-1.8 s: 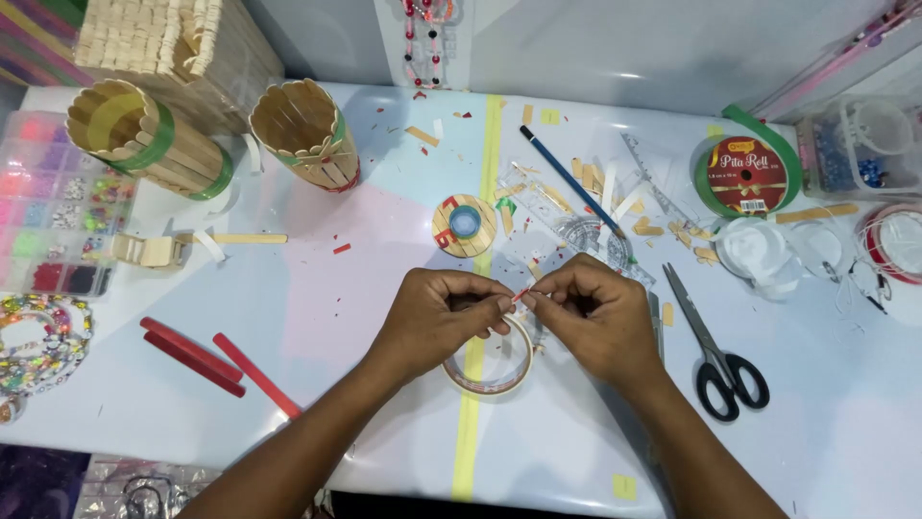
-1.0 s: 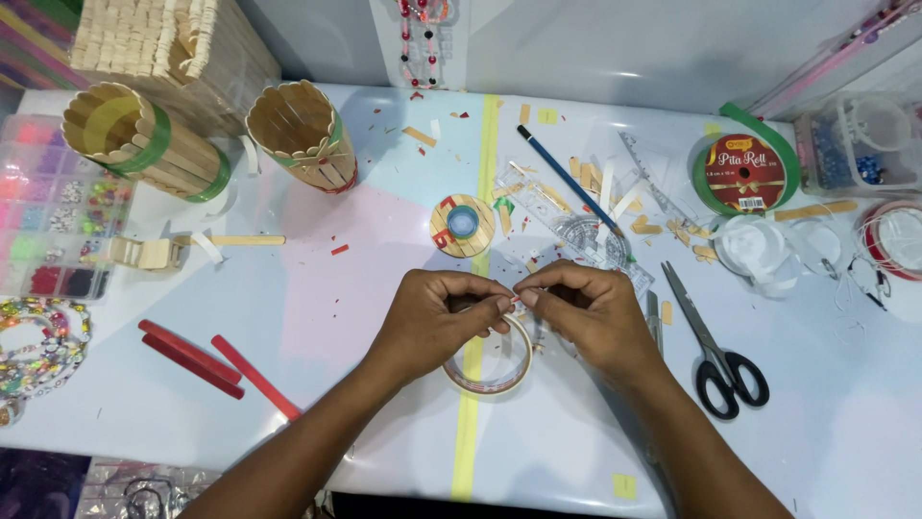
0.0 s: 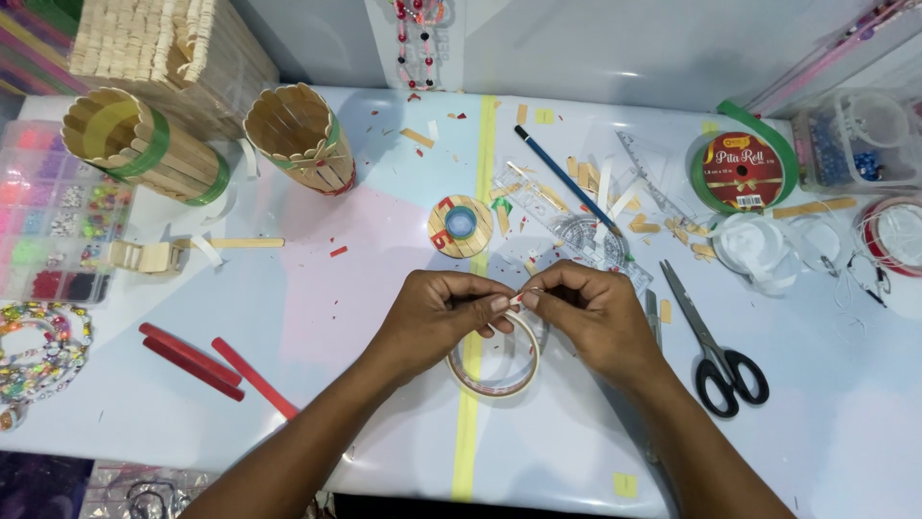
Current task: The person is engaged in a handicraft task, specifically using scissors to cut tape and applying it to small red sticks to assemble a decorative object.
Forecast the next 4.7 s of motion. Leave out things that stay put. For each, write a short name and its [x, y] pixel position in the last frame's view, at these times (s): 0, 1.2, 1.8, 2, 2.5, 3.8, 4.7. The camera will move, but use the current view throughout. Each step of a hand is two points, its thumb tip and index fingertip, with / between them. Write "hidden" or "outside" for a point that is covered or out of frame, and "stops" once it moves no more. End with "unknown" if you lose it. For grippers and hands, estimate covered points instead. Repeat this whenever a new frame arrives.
black-handled scissors: [712, 346] [712, 346] [708, 358] [715, 352] [563, 380] [590, 356] [605, 350]
white tape roll: [493, 355] [485, 358] [484, 359] [484, 356] [486, 362] [474, 355] hidden
left hand: [504, 303]/[513, 295] [497, 301]/[510, 298] [492, 298]/[506, 297] [488, 294]/[505, 295] [491, 296]/[509, 298] [484, 291]/[500, 295] [563, 336]/[563, 339]
right hand: [528, 300]/[520, 299] [666, 316]/[673, 281] [711, 396]/[726, 356] [731, 403]/[716, 349] [574, 429]/[568, 385] [613, 412]/[581, 364] [603, 373]/[613, 333]

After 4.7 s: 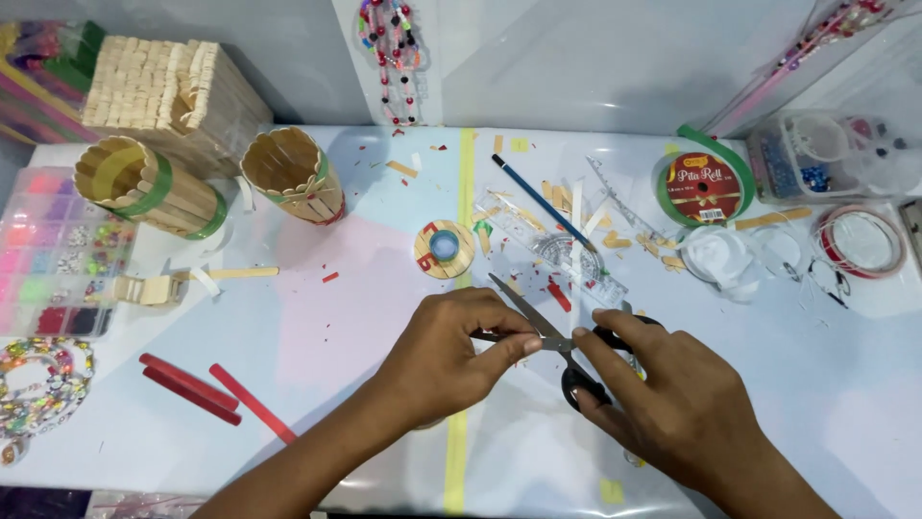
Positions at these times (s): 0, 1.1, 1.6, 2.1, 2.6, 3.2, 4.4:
black-handled scissors: [563, 346] [744, 299] [771, 251] [725, 212] [684, 247] [640, 275] [643, 293]
left hand: [536, 341]/[537, 344] [539, 320]/[558, 331] [601, 311]/[602, 317] [619, 317]/[626, 316] [561, 388]/[586, 400] [622, 358]/[607, 365] [570, 288]/[583, 296]
right hand: [576, 375]/[582, 336] [740, 346]/[780, 294] [744, 302]/[790, 247] [706, 255]/[741, 209] [672, 279]/[704, 239] [641, 304]/[663, 272] [648, 318]/[658, 284]

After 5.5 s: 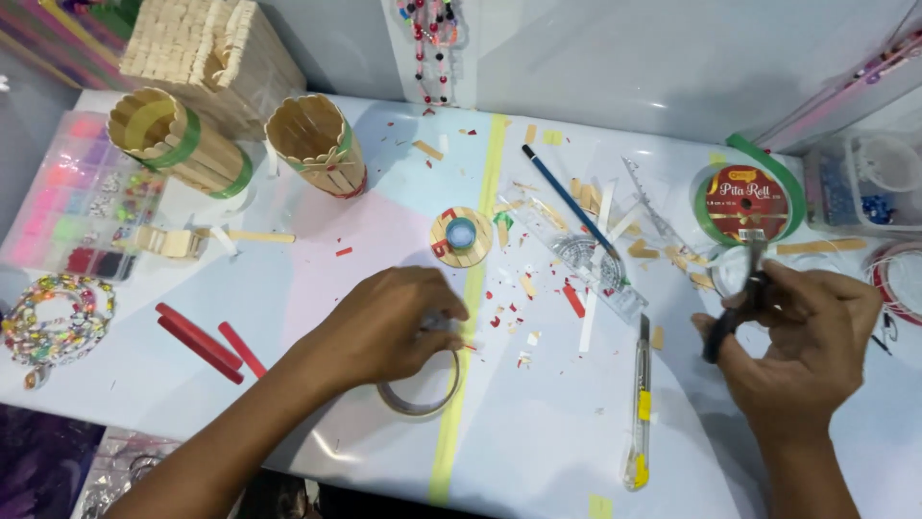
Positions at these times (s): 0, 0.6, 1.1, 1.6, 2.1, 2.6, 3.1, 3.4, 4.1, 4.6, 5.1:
black-handled scissors: [752, 285] [715, 276] [713, 275] [595, 383] [462, 446] [446, 402] [445, 388] [448, 385] stops
white tape roll: [418, 376] [418, 376] [422, 364] [451, 346] [489, 345] [495, 349] [499, 353] [503, 354] [502, 345] stops
small red stick piece: hidden hidden hidden [423, 310] [438, 332] [440, 339] [442, 338] [444, 340] stops
left hand: [459, 345]/[461, 319] [457, 347]/[442, 364] [446, 295]/[459, 261] [414, 295]/[399, 257] [430, 326]/[405, 281] [428, 334]/[402, 292] [430, 335]/[405, 295] [433, 336]/[407, 296] stops
right hand: [697, 310]/[778, 262] [692, 298]/[747, 259] [676, 303]/[740, 258] [572, 454]/[580, 374] [446, 504]/[442, 453] [434, 455]/[429, 407] [432, 440]/[430, 395] stops

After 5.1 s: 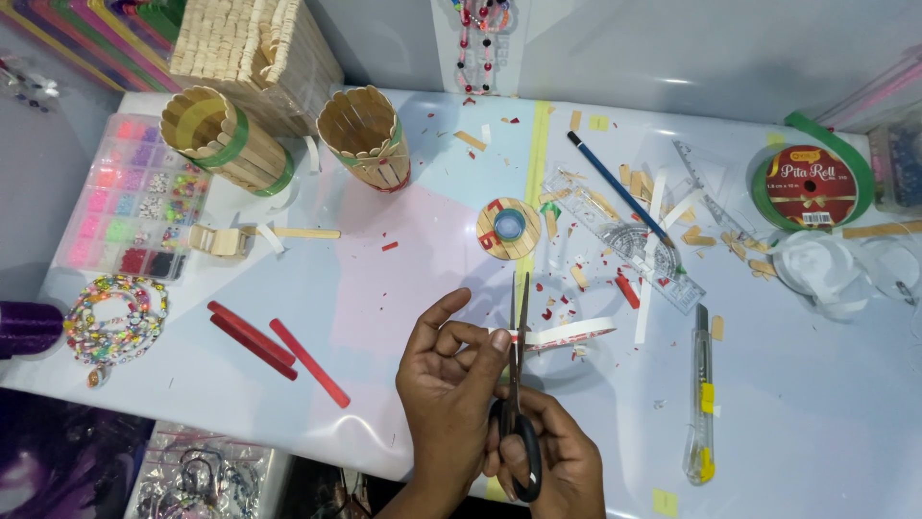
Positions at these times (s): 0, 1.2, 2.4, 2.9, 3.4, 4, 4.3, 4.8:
black-handled scissors: [516, 381] [515, 400] [612, 385] [586, 379] [653, 350] stops
white tape roll: [568, 336] [546, 341] [424, 307] stops
small red stick piece: [511, 339] [498, 295] hidden [499, 295] [582, 354] [597, 367] [603, 376] [593, 352]
left hand: [503, 334]/[470, 295] [488, 293]/[476, 260] [450, 295]/[421, 249] [501, 299]/[469, 258] [587, 361]/[565, 282] [602, 375]/[580, 296] [609, 385]/[587, 309] [595, 359]/[566, 295]
right hand: [505, 436]/[496, 388] [508, 461]/[492, 411] [590, 443]/[600, 375] [568, 432]/[586, 381] [612, 388]/[637, 349] [608, 393]/[654, 354] [602, 392]/[653, 357] [613, 394]/[651, 357]

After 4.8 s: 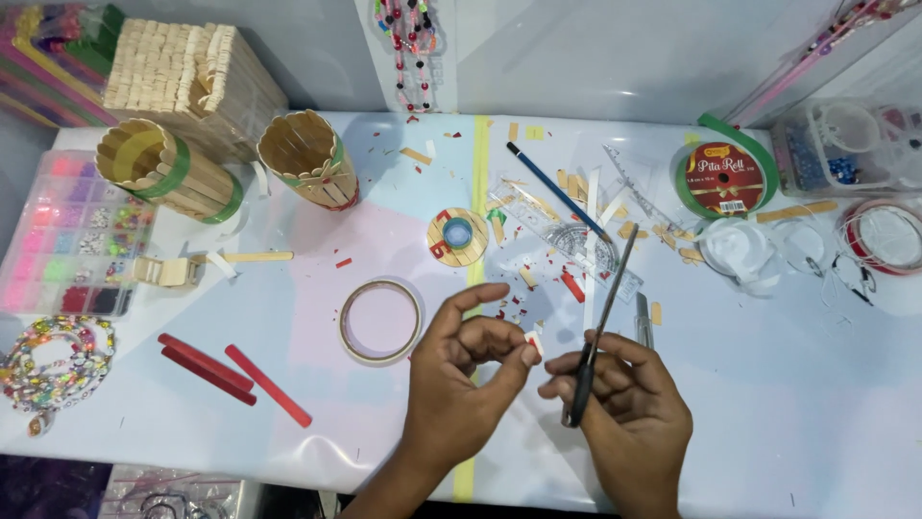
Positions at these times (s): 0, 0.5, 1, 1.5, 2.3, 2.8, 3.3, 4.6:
black-handled scissors: [596, 336] [562, 390] [561, 386] [560, 385] [558, 386] [553, 384] [552, 383] [553, 391]
left hand: [535, 349]/[505, 293] [537, 335]/[499, 275] [543, 343]/[505, 279] [543, 347]/[508, 280] [542, 349]/[509, 285] [538, 345]/[504, 286] [538, 349]/[505, 285] [523, 347]/[496, 275]
right hand: [559, 382]/[591, 343] [553, 441]/[548, 392] [556, 440]/[548, 388] [557, 438]/[548, 388] [553, 439]/[549, 388] [549, 434]/[547, 386] [548, 430]/[544, 384] [551, 441]/[541, 391]

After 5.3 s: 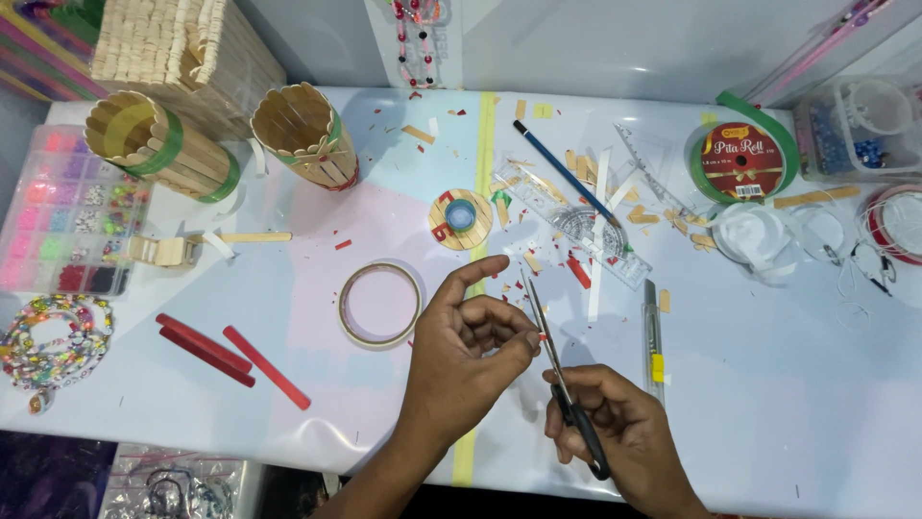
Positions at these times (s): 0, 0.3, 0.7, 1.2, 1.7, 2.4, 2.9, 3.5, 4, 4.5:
small red stick piece: [540, 336] [541, 335] [545, 332] [535, 329] [534, 339] [539, 335] [534, 342] [525, 350] stops
left hand: [534, 340]/[509, 264] [535, 339]/[508, 262] [539, 336]/[509, 273] [533, 335]/[505, 296] [531, 339]/[502, 284] [534, 336]/[504, 291] [531, 342]/[501, 279] [509, 354]/[496, 267] [529, 343]/[497, 269] [521, 351]/[500, 271]
right hand: [560, 431]/[548, 378] [558, 431]/[549, 379] [559, 423]/[551, 374] [551, 426]/[545, 375] [555, 438]/[543, 387] [550, 430]/[540, 382] [555, 440]/[541, 386] [551, 446]/[538, 397] [547, 436]/[535, 389] [555, 450]/[545, 401]

